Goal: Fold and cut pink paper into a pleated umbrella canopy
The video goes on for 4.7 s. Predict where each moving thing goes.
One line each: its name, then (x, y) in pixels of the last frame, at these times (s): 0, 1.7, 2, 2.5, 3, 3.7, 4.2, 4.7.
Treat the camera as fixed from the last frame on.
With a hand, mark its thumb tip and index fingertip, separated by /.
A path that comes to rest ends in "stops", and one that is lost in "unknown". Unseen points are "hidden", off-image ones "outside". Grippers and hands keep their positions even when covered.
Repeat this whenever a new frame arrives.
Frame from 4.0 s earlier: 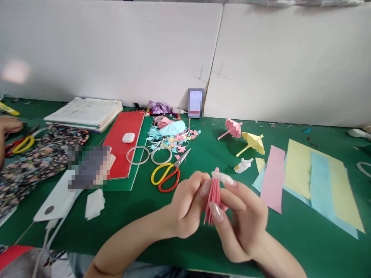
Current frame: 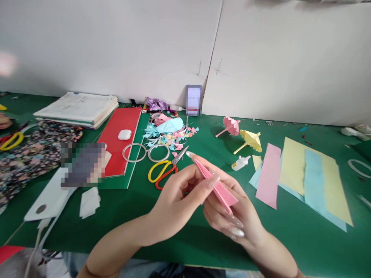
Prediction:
pleated pink paper wedge: (217, 186) (206, 200) (204, 203) (204, 205) stops
right hand: (209, 179)/(193, 158) (209, 223)/(222, 180) (202, 228)/(225, 189) (204, 229)/(223, 192) (203, 231)/(222, 193) (201, 231)/(219, 193) (200, 229)/(217, 192) (201, 229)/(216, 191)

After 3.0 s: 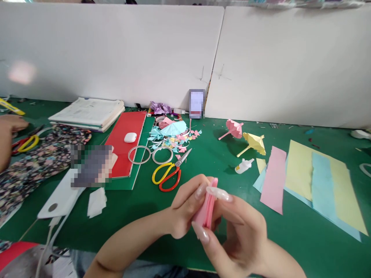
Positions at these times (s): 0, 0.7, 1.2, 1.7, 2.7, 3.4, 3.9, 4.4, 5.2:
pleated pink paper wedge: (206, 207) (206, 206) (205, 207) (204, 206) (205, 206) (210, 213) (204, 228) outside (224, 239)
left hand: (211, 187)/(204, 207) (208, 188)/(203, 206) (204, 197)/(205, 204) unknown
right hand: (205, 230)/(223, 193) (204, 230)/(220, 192) (203, 229)/(218, 191) (204, 229)/(217, 190) (202, 227)/(216, 192) (211, 210)/(223, 159) (208, 238)/(206, 240) outside (231, 247)/(224, 244)

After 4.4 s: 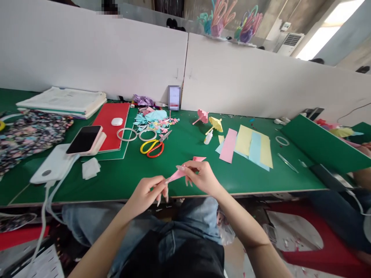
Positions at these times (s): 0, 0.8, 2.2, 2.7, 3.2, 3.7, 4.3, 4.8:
pleated pink paper wedge: (176, 175) (193, 167) (177, 147) (180, 147) (185, 144) (186, 143) stops
scissors with red and yellow handles: (158, 144) (158, 144) (158, 144) (158, 144) (159, 142) (160, 142) (166, 136) (175, 134)
left hand: (168, 181)/(166, 194) (191, 158)/(193, 163) (176, 140)/(183, 136) (163, 132)/(164, 130) (153, 150)/(149, 145) (157, 150)/(154, 149) (172, 137)/(178, 139) (183, 131)/(184, 133)
right hand: (179, 167)/(180, 176) (197, 168)/(194, 172) (181, 147)/(177, 147) (181, 149)/(177, 153) (186, 146)/(180, 148) (188, 144)/(184, 149) stops

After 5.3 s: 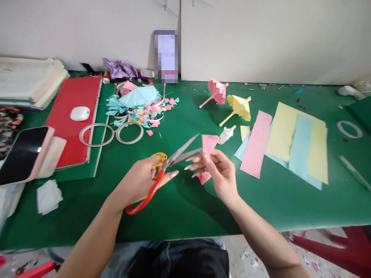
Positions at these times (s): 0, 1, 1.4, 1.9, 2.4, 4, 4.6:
pleated pink paper wedge: (208, 147) (199, 156) stops
scissors with red and yellow handles: (164, 166) (174, 176) stops
left hand: (169, 175)/(161, 175) (175, 180)/(166, 183) (175, 181)/(167, 186) (175, 182)/(168, 186) (172, 183)/(166, 187) (170, 178)/(162, 190) (169, 182)/(163, 188)
right hand: (205, 157)/(200, 154) (199, 165)/(197, 168) (199, 168)/(198, 171) stops

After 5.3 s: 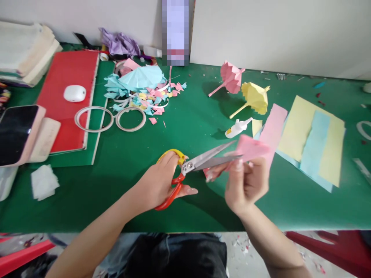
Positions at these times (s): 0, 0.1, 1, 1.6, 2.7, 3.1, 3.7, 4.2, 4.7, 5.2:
pleated pink paper wedge: (248, 150) (267, 148) (183, 166) (178, 168) (180, 173) (180, 170) (208, 138) (214, 138) (213, 142) (210, 143)
scissors with red and yellow handles: (185, 169) (186, 168) (157, 153) (157, 156) (167, 163) (166, 161) (162, 156) (166, 163) (169, 170) (166, 174)
left hand: (188, 184)/(186, 167) (191, 186)/(186, 164) (180, 162)/(172, 184) (173, 161)/(169, 166) (170, 164)/(161, 172) (174, 164)/(165, 170) (168, 163)/(167, 160) (179, 182)/(173, 162) (182, 191)/(172, 175) (178, 199)/(171, 172)
right hand: (235, 164)/(234, 162) (248, 160)/(248, 158) (201, 171)/(184, 166) (184, 177)/(178, 174) (180, 179)/(174, 175) (180, 177)/(175, 179) (205, 148)/(198, 146) (208, 152)/(203, 148) (204, 157)/(201, 153) (203, 162)/(203, 157)

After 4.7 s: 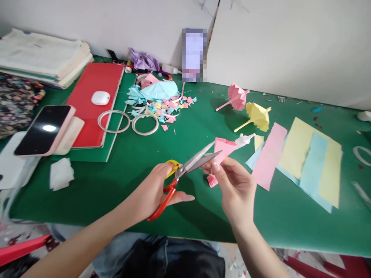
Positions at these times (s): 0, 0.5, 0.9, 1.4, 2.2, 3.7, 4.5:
pleated pink paper wedge: (222, 151) (220, 152) (216, 158) (217, 157) (220, 162) stops
scissors with red and yellow handles: (179, 173) (176, 176) (178, 179) (180, 179) stops
left hand: (189, 194)/(181, 178) (186, 200)/(180, 175) (184, 180)/(182, 176) (182, 171)/(182, 175) (184, 179)/(180, 174) (189, 180)/(170, 186) (188, 192)/(168, 192)
right hand: (214, 164)/(211, 160) (214, 167)/(214, 163) (211, 173)/(208, 170) (213, 174)/(210, 170) (215, 178)/(212, 175) (214, 176)/(211, 175) (214, 174)/(211, 173)

